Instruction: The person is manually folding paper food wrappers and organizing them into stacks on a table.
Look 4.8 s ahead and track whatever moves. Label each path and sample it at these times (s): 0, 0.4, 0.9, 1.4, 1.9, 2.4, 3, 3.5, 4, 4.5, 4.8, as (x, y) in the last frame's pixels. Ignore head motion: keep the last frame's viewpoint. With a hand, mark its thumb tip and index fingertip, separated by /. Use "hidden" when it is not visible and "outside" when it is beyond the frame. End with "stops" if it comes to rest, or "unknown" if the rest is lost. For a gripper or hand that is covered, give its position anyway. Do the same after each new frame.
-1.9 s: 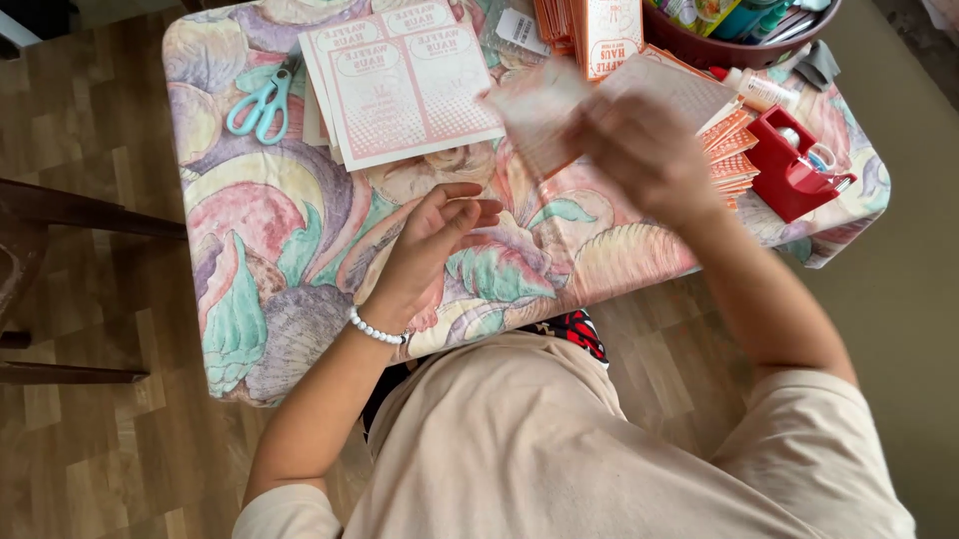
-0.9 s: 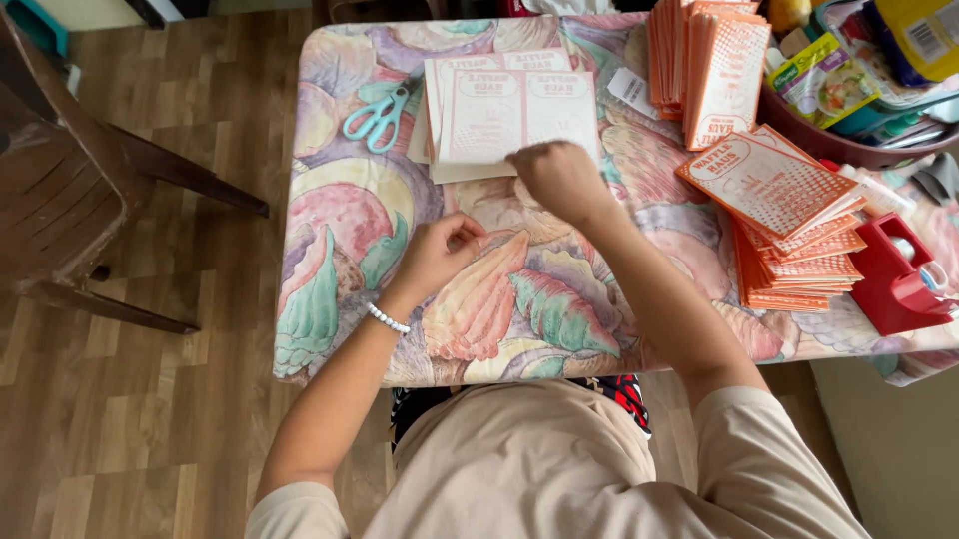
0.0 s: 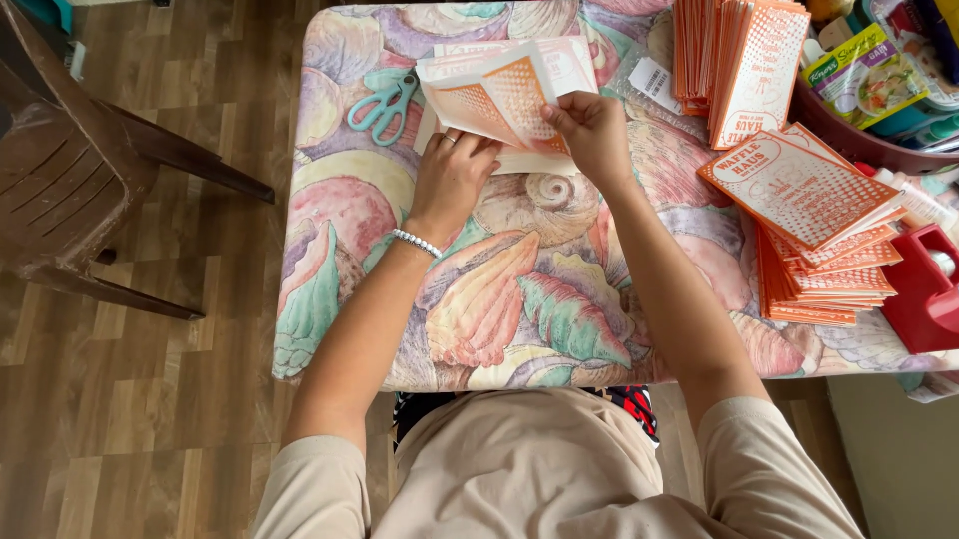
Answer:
white and orange wrapper sheets: (498, 97) (509, 114) (499, 102) (511, 92) (583, 296) (547, 279) (556, 248) (550, 260) (546, 256) (546, 302) (540, 263)
left hand: (493, 163)/(503, 143) (493, 155)/(494, 156) (502, 162)/(498, 147) (530, 182)/(492, 125) (484, 270)/(508, 253) (523, 253)/(512, 270) (473, 243)/(479, 221) (467, 245)/(472, 236) (455, 248)/(468, 239) (494, 243)/(510, 236) (506, 256)/(452, 194)
right hand: (542, 109)/(542, 117) (510, 161)/(510, 131) (530, 138)/(542, 132) (530, 177)/(520, 167) (546, 338)/(538, 319) (607, 267)/(676, 201) (600, 249)/(625, 226) (605, 245)/(628, 221) (612, 244)/(647, 201) (584, 294)/(759, 229) (590, 237)/(606, 223)

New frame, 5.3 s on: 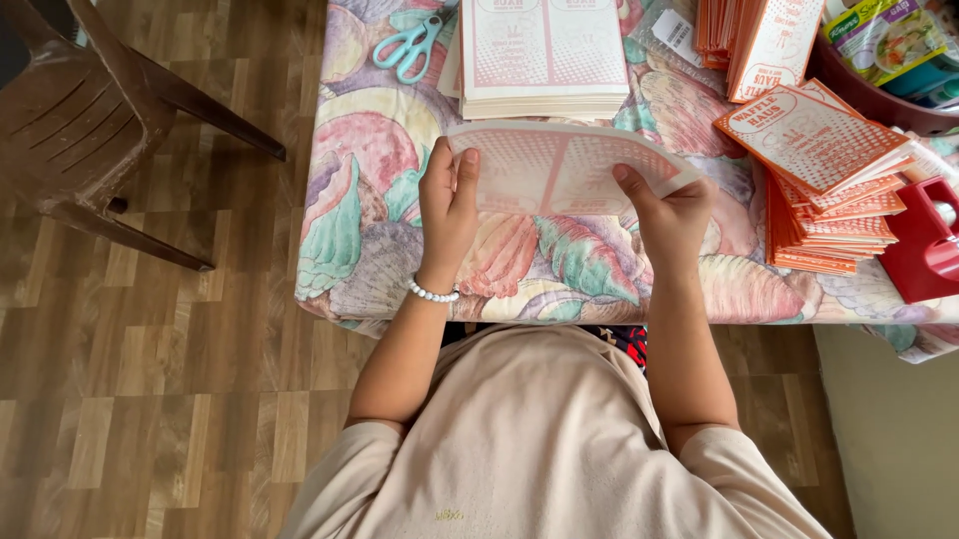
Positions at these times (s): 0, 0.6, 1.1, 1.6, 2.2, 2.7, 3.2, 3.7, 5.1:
white and orange wrapper sheets: (563, 166) (570, 162) (563, 161) (564, 161) (576, 249) (559, 252) stops
left hand: (466, 160)/(477, 161) (482, 159)/(489, 154) (487, 155)/(488, 133) (485, 155)/(492, 148) (493, 212)/(491, 193) (483, 190)/(496, 184) (486, 191)/(494, 191) (485, 195)/(499, 194) (488, 194)/(485, 205)
right hand: (611, 167)/(626, 166) (609, 178)/(631, 174) (633, 158)/(661, 112) (649, 127)/(654, 117) (647, 173)/(646, 162) (609, 187)/(601, 175) (612, 181)/(605, 175) (620, 189)/(619, 197) (604, 195)/(545, 186)

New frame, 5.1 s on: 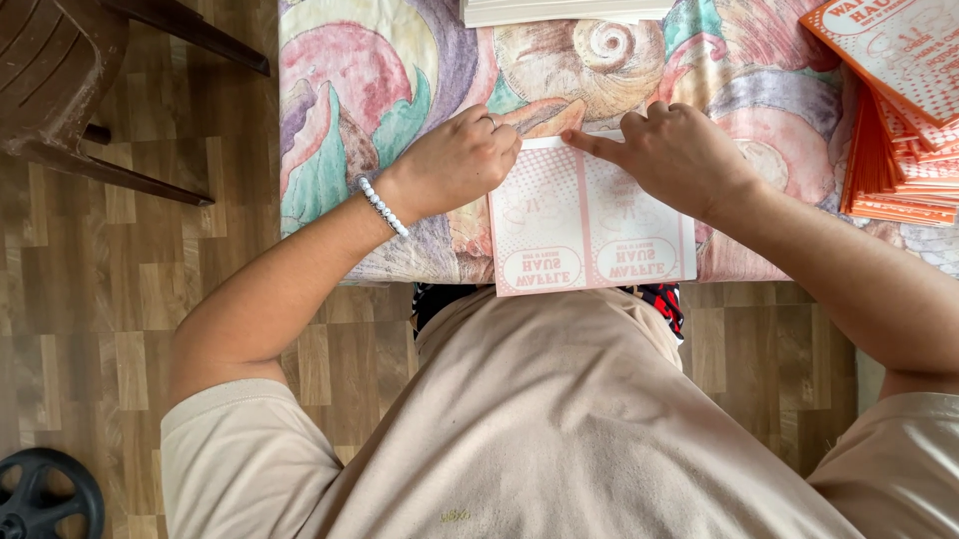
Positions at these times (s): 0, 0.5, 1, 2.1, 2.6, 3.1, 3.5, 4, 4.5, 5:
white and orange wrapper sheets: (587, 213) (589, 213) (588, 213) (589, 211) (588, 209) (587, 207) (587, 209) (589, 207) (595, 209) (651, 94)
left hand: (498, 144)/(496, 158) (508, 143)/(506, 146) (470, 159)/(475, 156) (545, 180)/(568, 133) (557, 174)/(587, 130) (560, 170)/(595, 129) (563, 175)/(595, 132) (560, 165)/(596, 127) (589, 125)/(614, 130) (556, 104)/(552, 46)
right hand: (646, 143)/(570, 131) (634, 146)/(561, 135) (639, 143)/(563, 129) (656, 138)/(615, 129) (665, 129)/(660, 137) (658, 142)/(616, 127) (671, 134)/(652, 129) (721, 133)/(696, 141) (756, 201)/(768, 158) (706, 129)/(827, 23)

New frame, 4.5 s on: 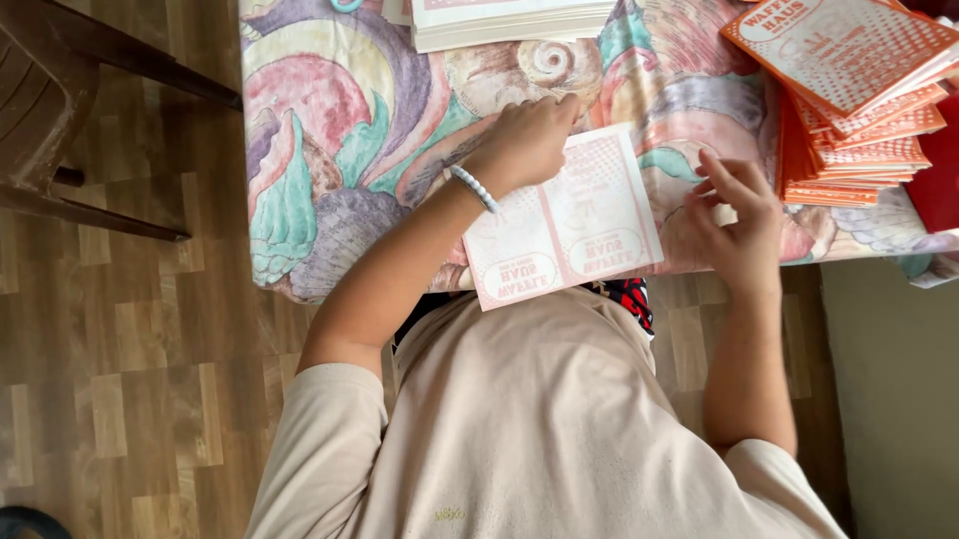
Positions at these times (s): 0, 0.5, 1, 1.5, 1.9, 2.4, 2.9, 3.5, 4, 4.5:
white and orange wrapper sheets: (553, 214) (579, 101) (575, 137) (552, 192) (547, 190) (536, 199) stops
left hand: (539, 136)/(563, 139) (490, 113)/(482, 63) (463, 141)/(489, 162) (460, 166)/(473, 171) (445, 127)/(444, 96) (450, 129)/(452, 117) (448, 129)/(444, 106) (444, 119)/(450, 105) (438, 127)/(463, 101) (437, 117)/(468, 99)
right hand: (695, 195)/(699, 154) (633, 130)/(727, 31) (618, 129)/(712, 49) (601, 165)/(650, 94) (578, 148)/(619, 81) (578, 120)/(638, 45) (469, 112)/(475, 111) (468, 115)/(468, 110) (515, 104)/(488, 113) (504, 116)/(507, 122)

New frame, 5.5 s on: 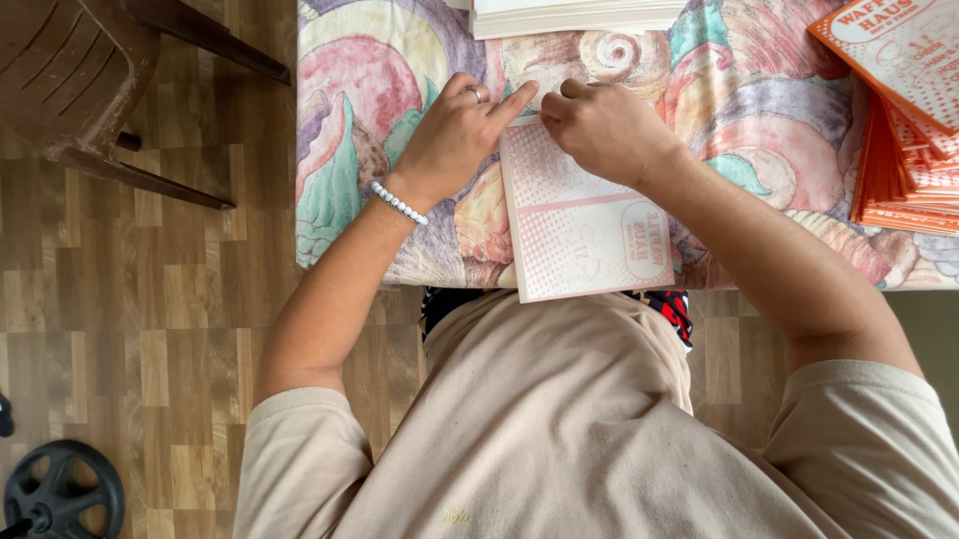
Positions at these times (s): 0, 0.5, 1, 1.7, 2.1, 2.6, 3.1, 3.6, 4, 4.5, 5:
left hand: (478, 109)/(532, 86) (488, 144)/(518, 112) (489, 144)/(526, 108) (512, 144)/(540, 112) (530, 155)/(559, 104) (530, 153)/(543, 132) (553, 151)/(557, 131) (554, 149)/(576, 109) (564, 150)/(592, 103) (567, 148)/(591, 103) (572, 138)/(574, 90)
right hand: (565, 116)/(563, 121) (577, 121)/(577, 115) (586, 116)/(579, 120) (622, 110)/(597, 104) (611, 119)/(604, 113) (601, 111)/(622, 127) (642, 105)/(649, 113) (666, 109)/(660, 131) (630, 103)/(642, 115) (619, 115)/(641, 102) (699, 105)/(690, 67)

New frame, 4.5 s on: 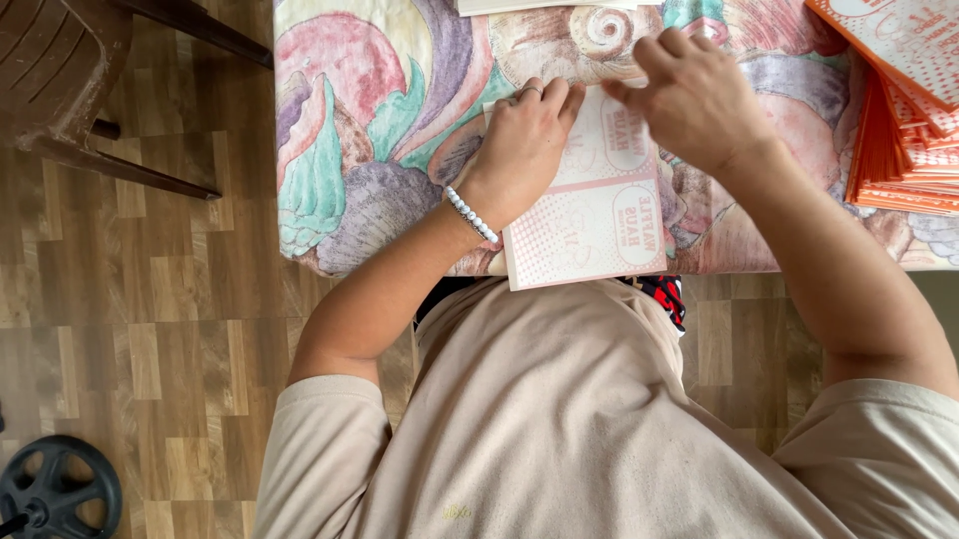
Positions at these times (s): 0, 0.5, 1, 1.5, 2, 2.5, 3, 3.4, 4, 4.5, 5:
white and orange wrapper sheets: (575, 186) (581, 186) (604, 176) (625, 190) (619, 257) (592, 235) (601, 245) (586, 242) (560, 249) (549, 311) (588, 320)
left hand: (553, 132)/(578, 84) (558, 121)/(560, 71) (550, 117)/(491, 12) (524, 198)/(521, 180) (514, 196)/(512, 193) (541, 174)/(535, 105) (543, 233)/(535, 208) (543, 227)/(528, 187) (514, 217)/(511, 165) (542, 241)/(545, 169) (597, 227)/(613, 155)
right hand: (606, 97)/(629, 83) (688, 85)/(679, 46) (628, 173)/(646, 165) (639, 183)/(677, 171) (681, 280)/(701, 189) (584, 223)/(595, 96) (598, 210)/(657, 86) (603, 189)/(639, 171) (589, 245)/(612, 229) (626, 378)/(653, 343) (637, 392)/(656, 387)

